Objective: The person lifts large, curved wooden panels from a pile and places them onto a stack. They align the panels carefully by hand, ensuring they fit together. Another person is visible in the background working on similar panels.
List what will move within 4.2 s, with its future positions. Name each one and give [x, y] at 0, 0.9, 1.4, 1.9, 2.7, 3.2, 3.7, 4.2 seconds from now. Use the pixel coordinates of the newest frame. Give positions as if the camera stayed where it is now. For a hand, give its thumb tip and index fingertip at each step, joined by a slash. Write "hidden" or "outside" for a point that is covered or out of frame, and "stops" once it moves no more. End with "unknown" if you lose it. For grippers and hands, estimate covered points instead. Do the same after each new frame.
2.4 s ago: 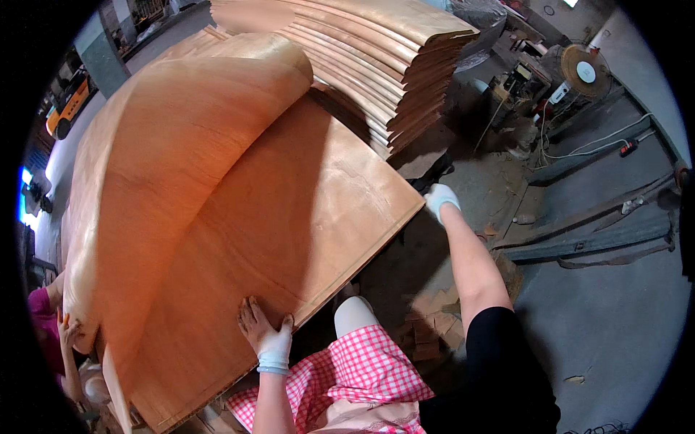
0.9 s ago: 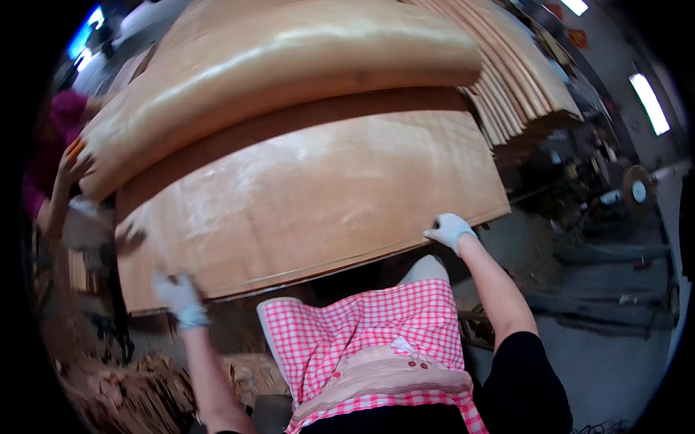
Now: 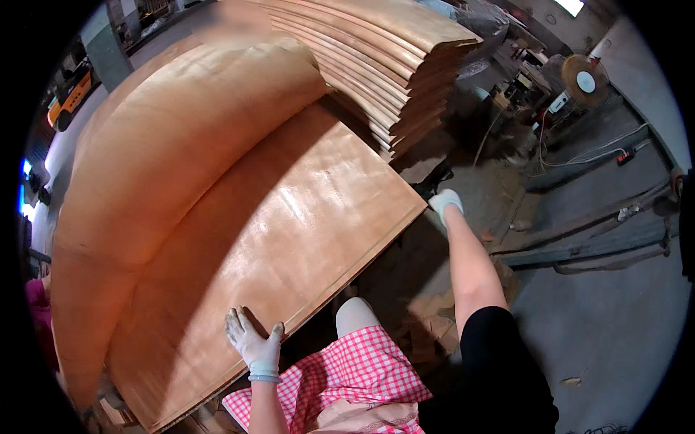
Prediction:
narrow brown veneer tape: [353, 268] [215, 376] [228, 371] [310, 302] [440, 182] [246, 359] [223, 377] [307, 311]
left hand: [277, 328]/[236, 308] [170, 412]/[167, 408] [153, 421]/[151, 423] [288, 321]/[242, 300] [295, 331]/[267, 323] [211, 380]/[210, 381] [160, 420]/[160, 421] [270, 329]/[233, 310]
right hand: [427, 201]/[435, 200] [319, 307]/[322, 302] [334, 283]/[346, 265] [331, 286]/[338, 278] [392, 230]/[396, 230] [299, 336]/[299, 326] [346, 274]/[358, 260] [331, 289]/[342, 277]

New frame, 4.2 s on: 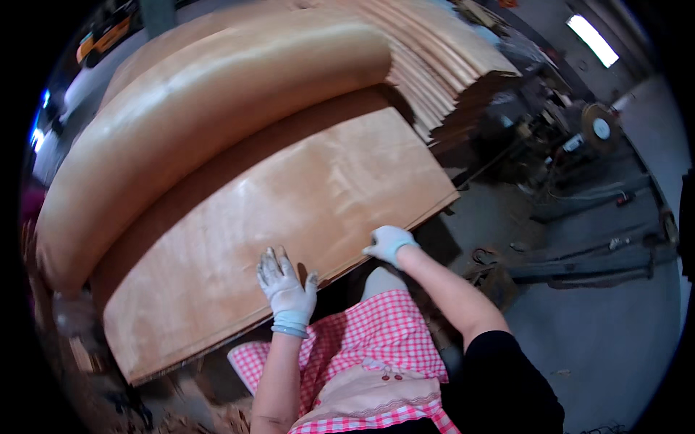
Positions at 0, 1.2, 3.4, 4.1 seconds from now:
narrow brown veneer tape: [342, 268] [387, 268] [425, 235] [215, 333]
left hand: [302, 280]/[271, 254] [337, 306]/[332, 300] [370, 289]/[361, 275] [133, 376]/[132, 374]
right hand: [366, 252]/[376, 245] [330, 314]/[328, 302] [380, 268]/[380, 266] [387, 236]/[389, 235]

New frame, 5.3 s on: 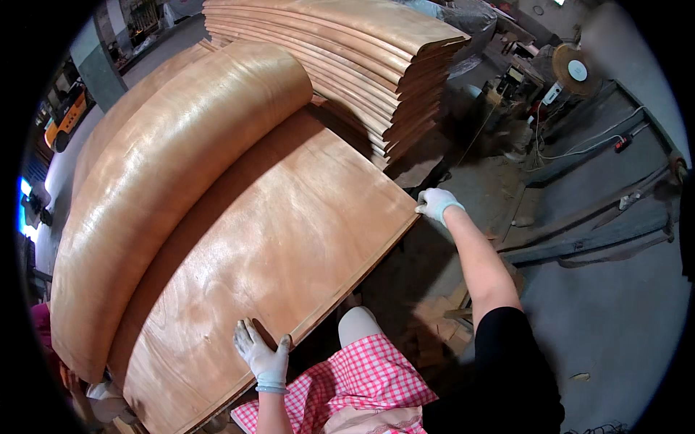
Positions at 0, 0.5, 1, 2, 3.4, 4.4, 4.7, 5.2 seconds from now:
narrow brown veneer tape: [353, 273] [386, 266] [276, 389] [243, 376] [382, 275] [229, 386] [296, 327] [353, 278]
left hand: [284, 340]/[243, 319] [330, 345]/[314, 333] [253, 401]/[253, 404] [168, 430]/outside [328, 353]/[313, 341] [170, 427]/[169, 429] [251, 351]/[211, 343] [284, 335]/[238, 319]
right hand: [417, 209]/[421, 205] [344, 312]/[346, 308] [306, 377]/[307, 373] [329, 300]/[341, 285] [340, 327]/[340, 322] [333, 292]/[346, 276] [325, 302]/[336, 288] [411, 214]/[413, 210]

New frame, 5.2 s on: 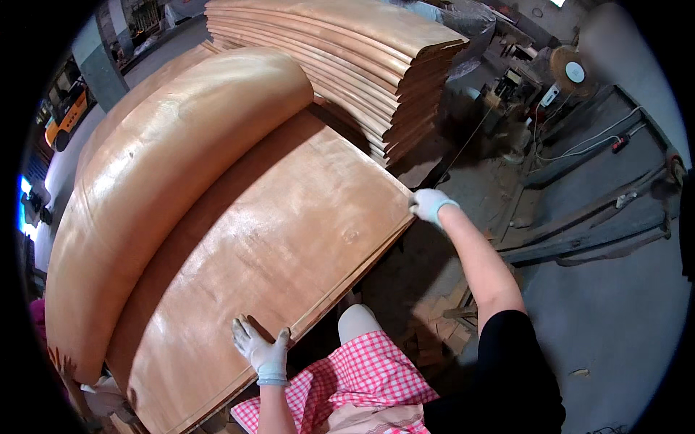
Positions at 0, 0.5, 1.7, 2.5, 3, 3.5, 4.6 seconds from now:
narrow brown veneer tape: [353, 276] [437, 189] [230, 384] [355, 274] [438, 186] [260, 369] [318, 308]
left hand: [285, 333]/[239, 317] [295, 335]/[278, 329] [168, 427]/[167, 428] [290, 331]/[245, 313] [300, 328]/[278, 323] [229, 388]/[228, 387] [299, 318]/[256, 301]
right hand: [410, 214]/[411, 210] [390, 238]/[394, 236] [343, 286]/[357, 271] [408, 215]/[408, 211] [396, 237]/[399, 233] [305, 351]/[303, 342] [334, 293]/[344, 281]

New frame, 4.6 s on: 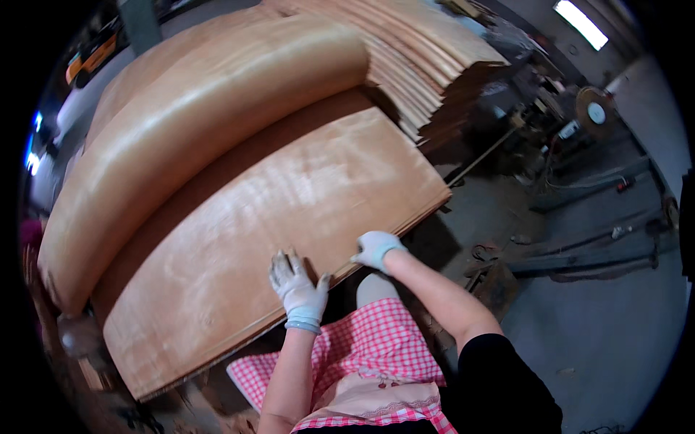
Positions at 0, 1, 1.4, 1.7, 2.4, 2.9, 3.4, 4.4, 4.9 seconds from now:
narrow brown veneer tape: [341, 270] [407, 247] [241, 333] [221, 346] [334, 272] [379, 243] [399, 258] [245, 329] [343, 265]
left hand: [321, 277]/[283, 252] [362, 300]/[354, 290] [186, 362]/[182, 360] [141, 383]/[142, 386] [307, 286]/[268, 263] [301, 294]/[262, 268] [358, 308]/[347, 296] [140, 375]/[133, 381] [306, 286]/[265, 264]
right hand: [358, 259]/[367, 251] [361, 294]/[363, 289] [349, 283]/[351, 278] [382, 241]/[389, 234] [355, 257]/[363, 250] [441, 197]/[445, 198] [350, 307]/[352, 301] [362, 254]/[374, 242] [375, 241]/[378, 237]

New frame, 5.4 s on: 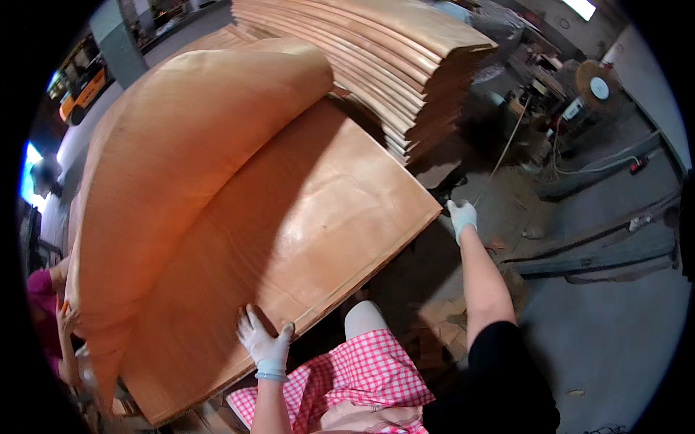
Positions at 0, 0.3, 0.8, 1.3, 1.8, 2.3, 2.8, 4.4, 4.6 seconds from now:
narrow brown veneer tape: [364, 267] [399, 261] [225, 368] [231, 365] [320, 298] [371, 266] [368, 308] [358, 277] [371, 269]
left hand: [287, 325]/[248, 307] [334, 336]/[319, 322] [177, 396]/[177, 397] [154, 409]/[151, 410] [295, 316]/[251, 296] [290, 324]/[248, 301] [325, 351]/[320, 343] [295, 321]/[250, 300] [299, 322]/[254, 298]
right hand: [444, 202]/[450, 204] [354, 306]/[359, 299] [329, 309]/[332, 302] [348, 279]/[360, 264] [344, 283]/[351, 276] [447, 205]/[452, 203] [315, 357]/[314, 351] [411, 229]/[412, 224] [441, 208]/[444, 204]

